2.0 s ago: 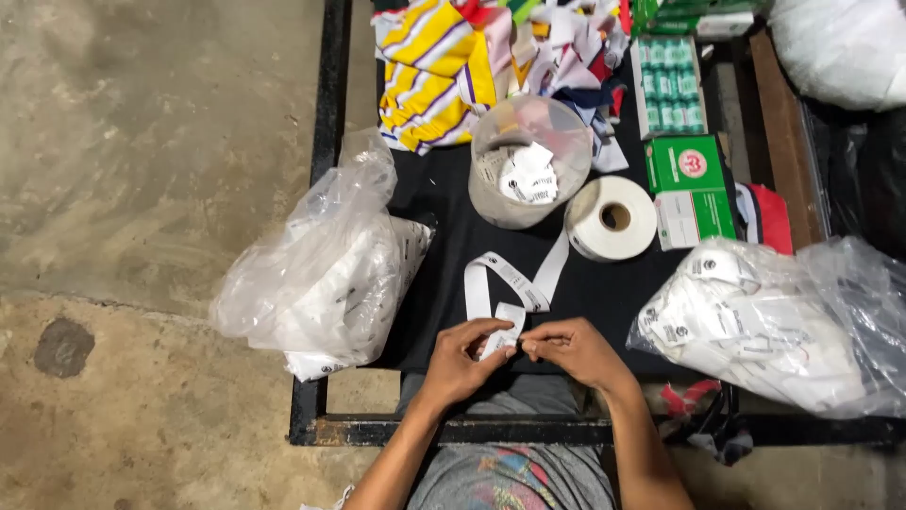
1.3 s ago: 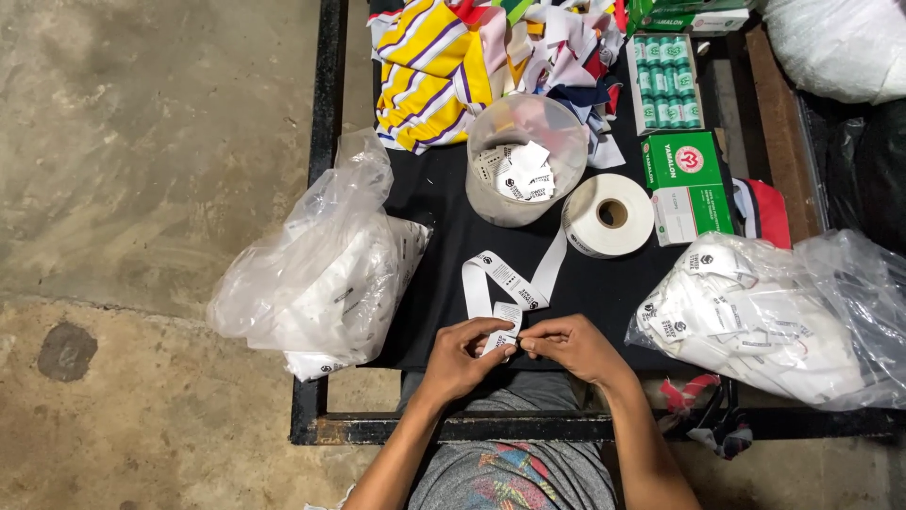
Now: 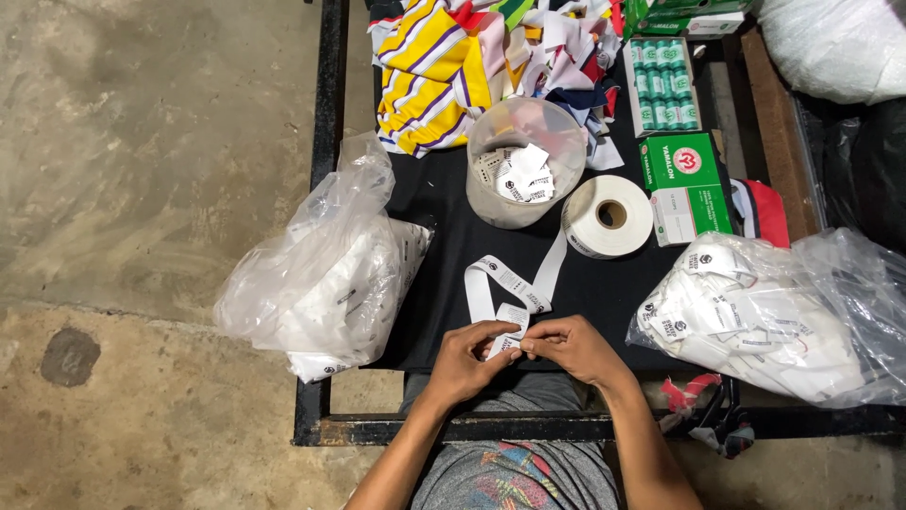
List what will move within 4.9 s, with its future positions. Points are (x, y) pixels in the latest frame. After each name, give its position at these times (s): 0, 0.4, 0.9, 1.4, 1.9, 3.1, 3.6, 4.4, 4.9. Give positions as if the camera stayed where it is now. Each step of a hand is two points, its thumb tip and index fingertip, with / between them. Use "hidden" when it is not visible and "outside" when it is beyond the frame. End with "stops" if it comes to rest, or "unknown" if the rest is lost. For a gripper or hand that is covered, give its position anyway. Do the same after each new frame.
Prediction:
green and red thread snips: hidden hidden hidden hidden hidden hidden (535, 337) (578, 338) (578, 338)
white cut care label: hidden hidden hidden hidden hidden (514, 318) (507, 315) (516, 316) (537, 316)
left hand: (516, 352)/(518, 328) (517, 354)/(519, 329) (517, 355)/(521, 330) (518, 355)/(522, 329) (517, 357)/(522, 330) (517, 358)/(522, 330) (511, 346)/(515, 320) (508, 331)/(517, 326) (511, 340)/(523, 334)
right hand: (522, 343)/(510, 339) (520, 344)/(511, 340) (517, 343)/(510, 343) (517, 343)/(509, 342) (516, 345)/(510, 343) (516, 346)/(512, 347) (526, 347)/(520, 331) (529, 331)/(515, 325) (554, 298)/(549, 291)

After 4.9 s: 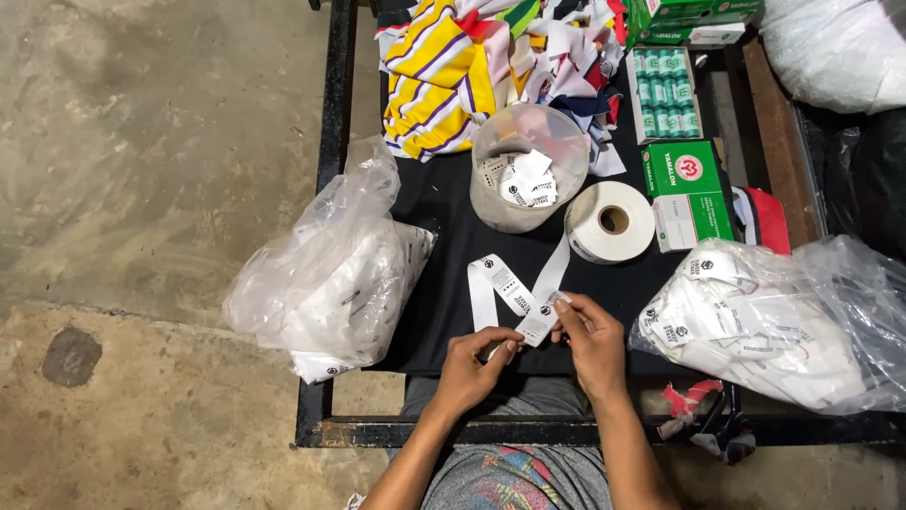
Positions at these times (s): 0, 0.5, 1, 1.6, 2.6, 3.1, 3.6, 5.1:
white cut care label: (539, 320) (524, 328) (557, 171) (511, 188) hidden hidden hidden hidden
right hand: (557, 303)/(552, 296) (536, 316)/(533, 308) (573, 179)/(573, 170) (517, 174)/(509, 176) (527, 202)/(517, 221) (520, 198)/(510, 217) (523, 200)/(517, 214) (499, 186)/(515, 189)

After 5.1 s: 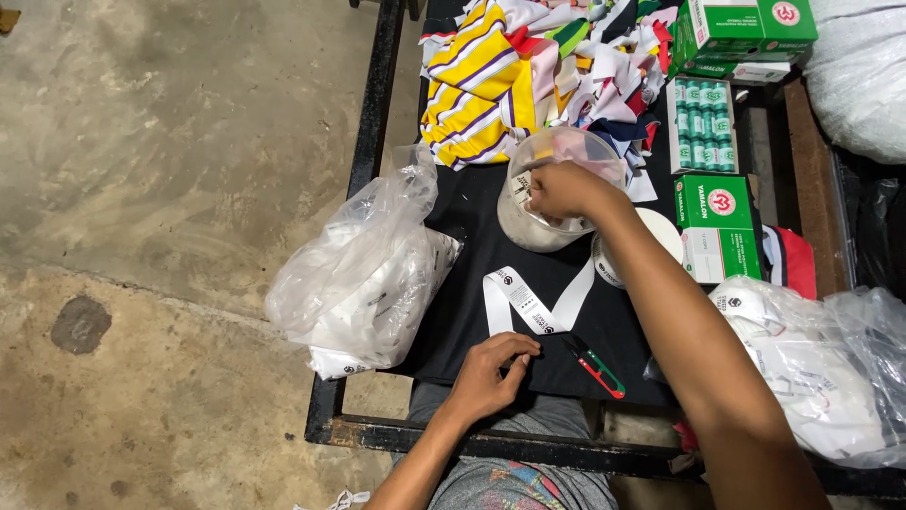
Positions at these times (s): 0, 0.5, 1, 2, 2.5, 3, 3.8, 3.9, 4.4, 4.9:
white printed label ribbon: (520, 296) (520, 296) (517, 303) (524, 338) (521, 337) (521, 335) (527, 344) stops
green and red thread snips: (596, 367) (596, 367) (596, 367) (596, 367) (596, 367) (596, 367) (596, 367) (596, 367) (596, 367) (582, 381)
left hand: (525, 358)/(538, 355) (523, 357)/(537, 354) (518, 351)/(515, 340) (497, 358)/(489, 324) (515, 371)/(522, 359) (518, 374)/(521, 341) (523, 385)/(527, 362) (522, 382)/(528, 375) stops
right hand: (529, 202)/(544, 207) (534, 191)/(527, 200) (540, 340)/(545, 319) (519, 375)/(517, 346) (514, 388)/(519, 342) (518, 389)/(531, 343) (524, 389)/(531, 347) (525, 389)/(531, 352) (564, 375)/(561, 356) (567, 376)/(568, 354)

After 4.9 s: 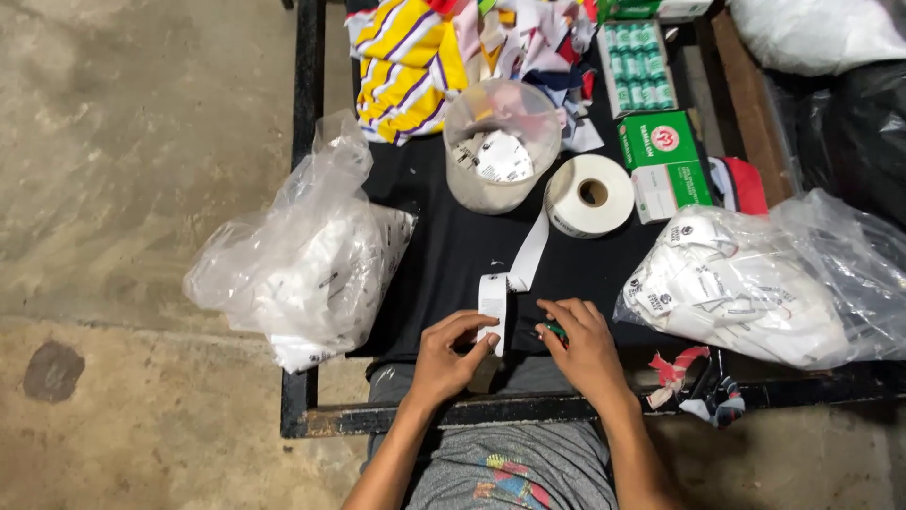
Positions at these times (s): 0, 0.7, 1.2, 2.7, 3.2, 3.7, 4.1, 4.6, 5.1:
green and red thread snips: (555, 330) (551, 338) (536, 321) (521, 317) stops
left hand: (494, 335)/(498, 324) (494, 333)/(496, 315) (496, 322)/(498, 305) stops
right hand: (540, 327)/(538, 306) (538, 337)/(535, 315) (521, 321)/(506, 315) (516, 323)/(509, 323) stops

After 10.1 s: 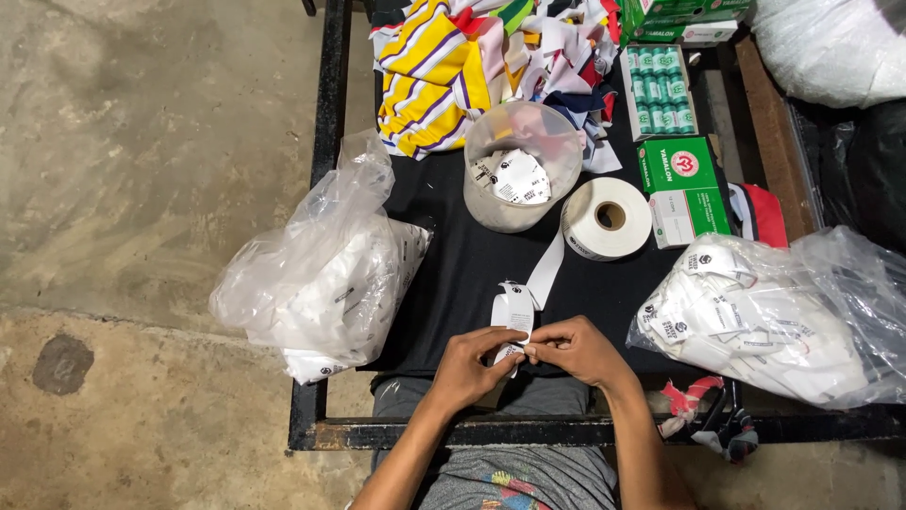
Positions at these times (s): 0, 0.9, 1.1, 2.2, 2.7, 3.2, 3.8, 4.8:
white printed label ribbon: (515, 302) (513, 301) (513, 300) (533, 292) (532, 293) (511, 303) (506, 308) (504, 308)
white cut care label: hidden (514, 304) (515, 305) (508, 303) (508, 302) (513, 321) (526, 307) (535, 273)
left hand: (520, 357)/(528, 339) (521, 359)/(527, 334) (520, 360)/(527, 335) (508, 344)/(517, 333) (504, 337)/(513, 334) (504, 343)/(516, 339) (503, 340)/(514, 336) (495, 344)/(513, 337)
right hand: (525, 349)/(515, 348) (525, 349)/(516, 348) (526, 350)/(516, 349) (560, 333)/(555, 313) (548, 328)/(542, 313) (517, 326)/(516, 313) (532, 314)/(527, 291) (544, 303)/(541, 260)

